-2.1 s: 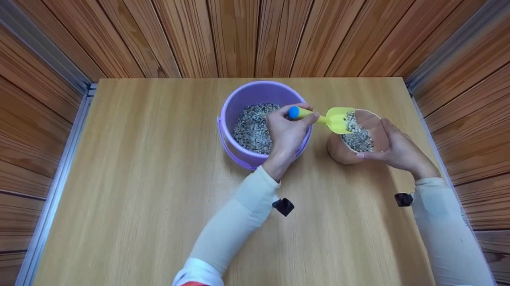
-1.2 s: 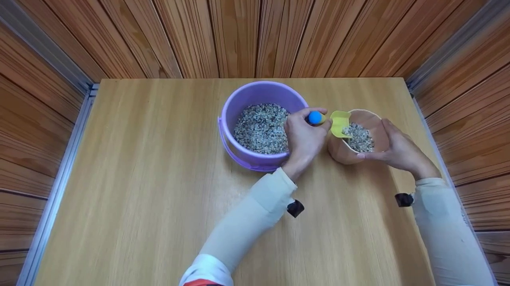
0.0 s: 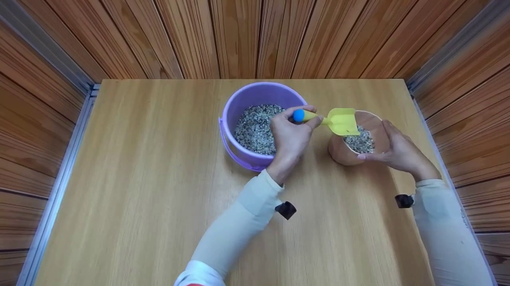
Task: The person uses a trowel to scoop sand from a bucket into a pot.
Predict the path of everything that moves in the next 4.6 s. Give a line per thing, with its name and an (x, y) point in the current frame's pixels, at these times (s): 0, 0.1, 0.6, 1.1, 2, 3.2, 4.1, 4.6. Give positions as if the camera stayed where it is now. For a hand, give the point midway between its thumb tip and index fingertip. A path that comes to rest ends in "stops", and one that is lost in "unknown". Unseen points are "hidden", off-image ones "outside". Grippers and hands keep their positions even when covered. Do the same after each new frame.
yellow toy trowel with blue handle tip: (328, 121) (325, 120) (306, 112) (268, 111) (245, 120) (243, 122) (238, 127) (236, 126)
left hand: (322, 113) (317, 111) (292, 104) (252, 105) (230, 113) (229, 115) (232, 115) (236, 114)

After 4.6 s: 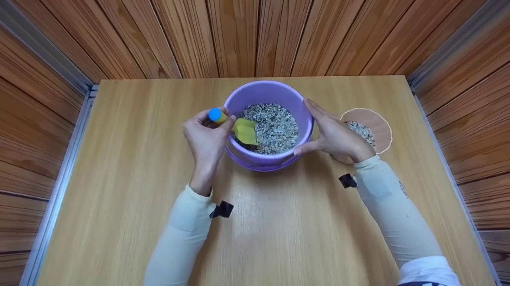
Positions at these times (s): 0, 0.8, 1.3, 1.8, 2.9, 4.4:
yellow toy trowel with blue handle tip: (234, 126) (247, 130) (252, 130) (262, 127) (263, 129) (247, 121)
left hand: (234, 113) (247, 118) (252, 118) (258, 116) (257, 125) (230, 120)

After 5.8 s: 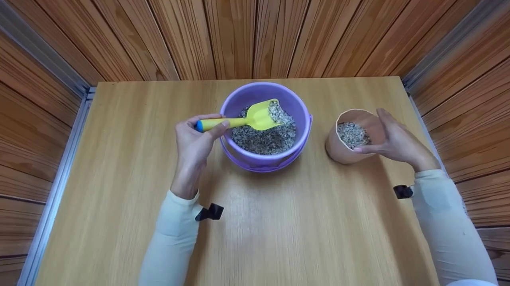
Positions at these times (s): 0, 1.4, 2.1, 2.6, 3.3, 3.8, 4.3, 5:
yellow toy trowel with blue handle tip: (244, 122) (291, 116) (335, 122) (345, 127) (349, 129) (340, 127) (317, 115) (261, 120)
left hand: (228, 120) (277, 112) (330, 116) (344, 123) (349, 128) (341, 125) (309, 113) (247, 119)

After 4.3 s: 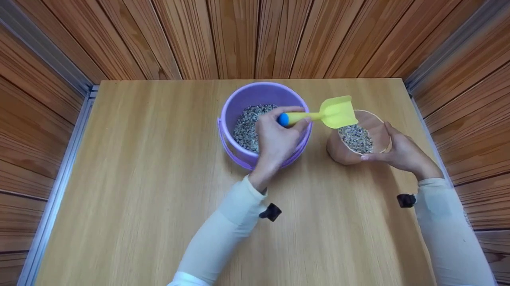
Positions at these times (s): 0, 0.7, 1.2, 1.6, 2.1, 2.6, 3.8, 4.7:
yellow toy trowel with blue handle tip: (319, 116) (262, 120) (242, 118) (224, 111) (186, 101) (180, 123) (184, 140) (185, 142)
left hand: (310, 114) (249, 118) (227, 119) (207, 113) (169, 109) (170, 130) (177, 148) (179, 155)

